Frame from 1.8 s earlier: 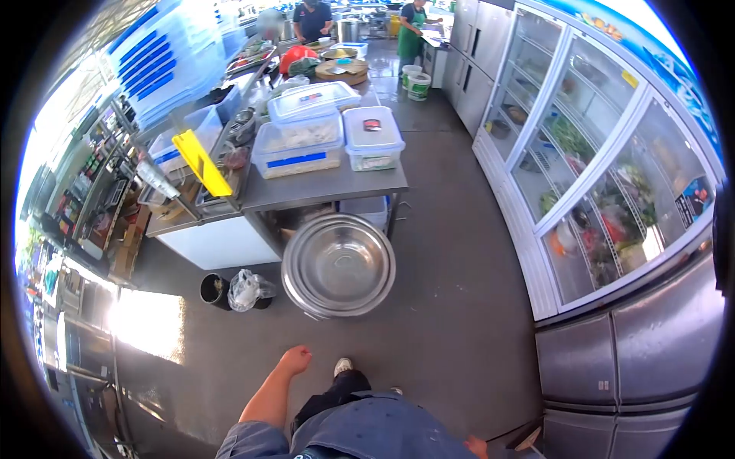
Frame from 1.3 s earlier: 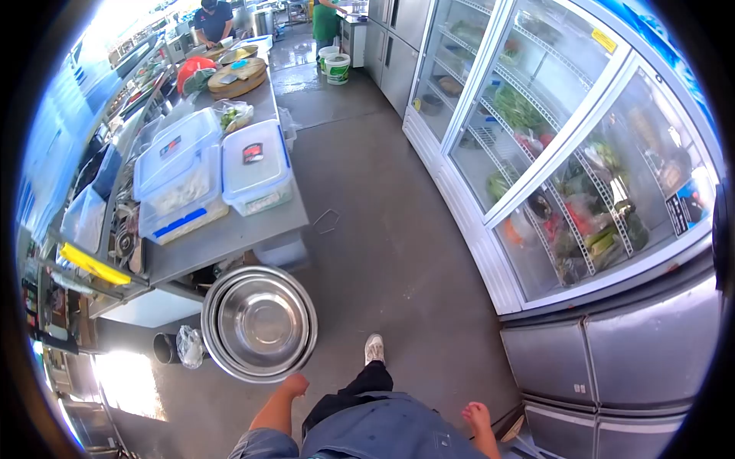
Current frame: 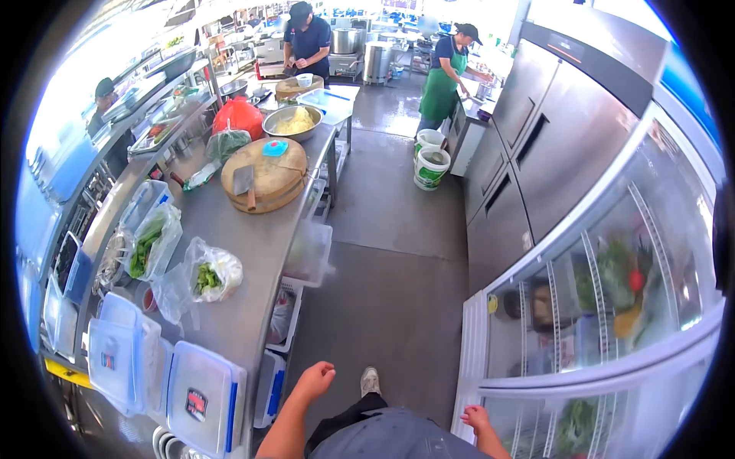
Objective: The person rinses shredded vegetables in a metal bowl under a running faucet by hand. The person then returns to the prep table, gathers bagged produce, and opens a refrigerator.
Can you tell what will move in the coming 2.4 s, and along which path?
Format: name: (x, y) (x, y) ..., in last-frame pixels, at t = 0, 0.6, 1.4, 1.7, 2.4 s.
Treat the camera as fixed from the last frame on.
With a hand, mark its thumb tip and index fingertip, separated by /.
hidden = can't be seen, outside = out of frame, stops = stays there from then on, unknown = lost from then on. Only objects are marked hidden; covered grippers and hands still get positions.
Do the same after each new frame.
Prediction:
left hand: (332, 375)/(330, 369) (354, 223)/(350, 224) (310, 147)/(307, 149) (307, 145)/(306, 148) (308, 131)/(310, 133)
right hand: (466, 410)/(465, 409) (472, 272)/(472, 276) (405, 161)/(407, 164) (361, 124)/(363, 129) (347, 106)/(349, 109)

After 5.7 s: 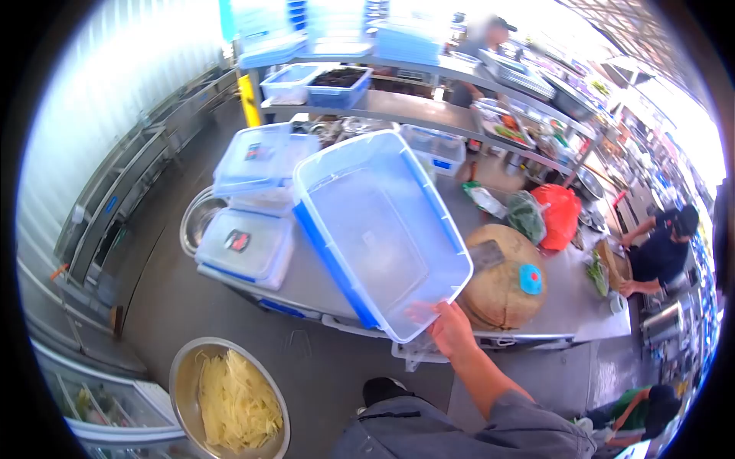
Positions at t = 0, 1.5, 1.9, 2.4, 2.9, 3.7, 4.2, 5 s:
metal bowl of shredded vegetables: (230, 402) (87, 266) (90, 230) (107, 180) (116, 158) (128, 147) (143, 127) (166, 114)
clear plastic box with blue latches: (381, 234) (123, 189) (128, 157) (142, 135) (154, 117) (163, 110) (186, 94) (199, 81)
pale yellow shredded vegetables: (238, 402) (83, 254) (87, 217) (102, 169) (114, 145) (125, 135) (144, 114) (164, 102)
left hand: outside/(260, 456) (87, 286)/(88, 287) (87, 243)/(88, 244) (100, 190)/(100, 191) (112, 162)/(111, 163) (123, 148)/(123, 149) (141, 126)/(140, 127) (164, 111)/(165, 113)
right hand: (435, 304)/(430, 294) (127, 201)/(131, 200) (130, 167)/(133, 166) (139, 144)/(140, 144) (154, 121)/(156, 121) (163, 111)/(164, 112) (187, 97)/(188, 97) (198, 80)/(200, 81)

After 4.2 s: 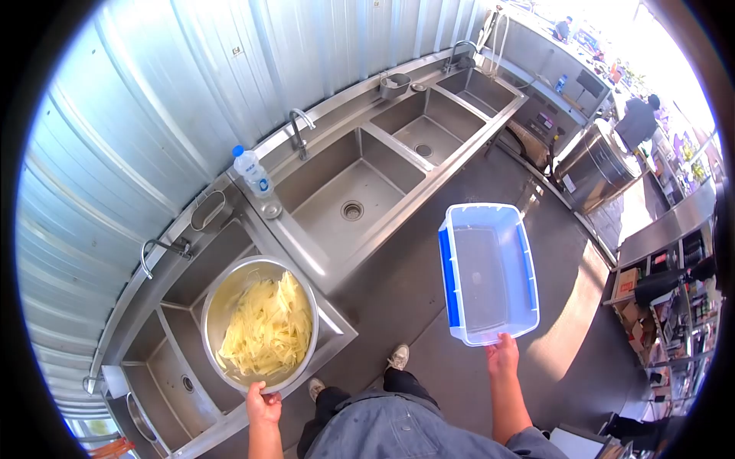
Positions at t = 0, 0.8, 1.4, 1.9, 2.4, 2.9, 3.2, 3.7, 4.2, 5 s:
metal bowl of shredded vegetables: (260, 326) (342, 186) (338, 213) (336, 200) stops
clear plastic box with blue latches: (489, 273) (505, 160) (443, 145) (427, 157) (431, 159) (432, 160) (433, 161) (452, 169) stops
pale yellow shredded vegetables: (265, 328) (348, 167) (345, 192) (335, 173) (329, 152) (329, 152) (329, 152) (325, 178) (325, 167) (330, 187)
left hand: (262, 383)/(260, 379) (344, 210)/(344, 210) (350, 230)/(349, 233) (334, 206)/(324, 210) (316, 137)/(304, 139) (325, 169)/(330, 168) (331, 186)/(331, 190) (350, 197)/(344, 188) (347, 202)/(334, 190) (329, 230)/(322, 231)
right hand: (503, 332)/(503, 331) (533, 202)/(531, 203) (484, 161)/(481, 160) (464, 167)/(462, 170) (483, 157)/(475, 170) (481, 156)/(475, 167) (481, 160)/(475, 170) (499, 181)/(496, 193) stops

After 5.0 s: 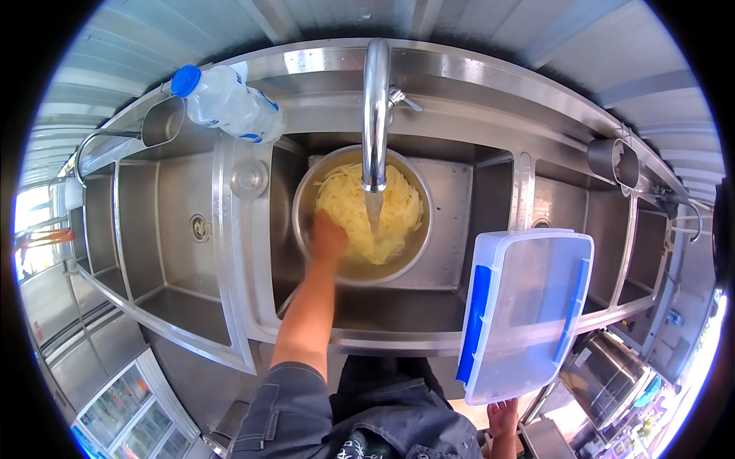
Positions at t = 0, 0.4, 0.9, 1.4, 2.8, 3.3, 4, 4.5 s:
pale yellow shredded vegetables: (367, 212) (365, 212) (367, 211) (373, 214) (382, 217) (388, 216) (384, 212) (400, 215)
left hand: (336, 225)/(329, 215) (352, 246)/(346, 237) (384, 235)/(373, 207) (368, 237)/(372, 227) (371, 208)/(370, 189) (385, 178)/(380, 168) (401, 249)/(416, 234) (380, 224)/(377, 204)
right hand: (518, 395)/(504, 392) (516, 393)/(503, 387) (518, 396)/(508, 390) (514, 394)/(503, 391) (509, 400)/(498, 398) (505, 402)/(495, 398) stops

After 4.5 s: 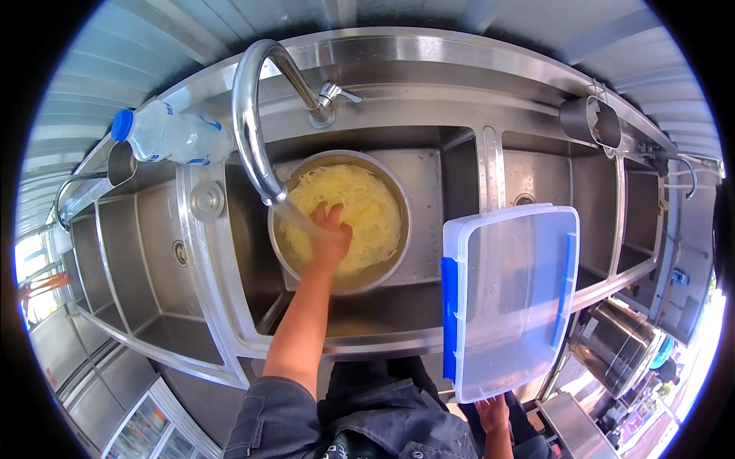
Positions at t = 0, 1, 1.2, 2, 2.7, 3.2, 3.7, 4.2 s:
left hand: (345, 225)/(339, 205) (348, 227)/(347, 209) (363, 258)/(368, 240) (346, 228)/(344, 208) (319, 250)/(317, 246) (367, 265)/(370, 263) (342, 254)/(348, 238) (335, 223)/(337, 210)

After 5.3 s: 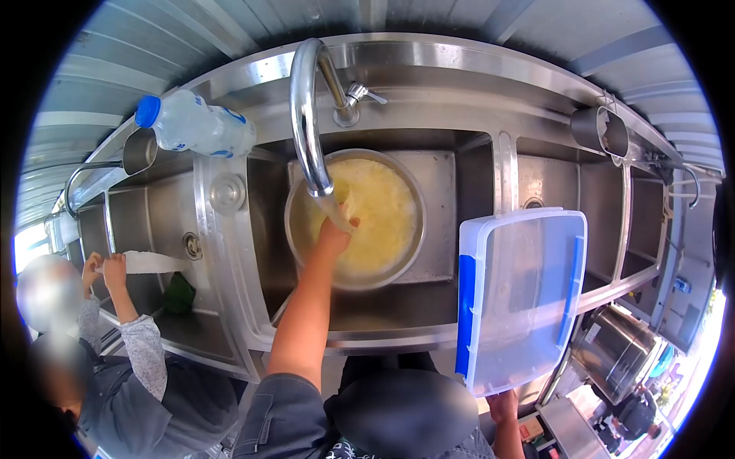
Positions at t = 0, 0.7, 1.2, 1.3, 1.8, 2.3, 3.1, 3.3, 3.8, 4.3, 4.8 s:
left hand: (353, 220)/(343, 202) (340, 246)/(345, 231) (354, 214)/(347, 193) (378, 215)/(375, 191) (358, 216)/(357, 201) (377, 250)/(381, 247) (388, 242)/(391, 232) (348, 232)/(351, 225) (392, 206)/(391, 182) (369, 224)/(363, 200) (358, 217)/(364, 218)

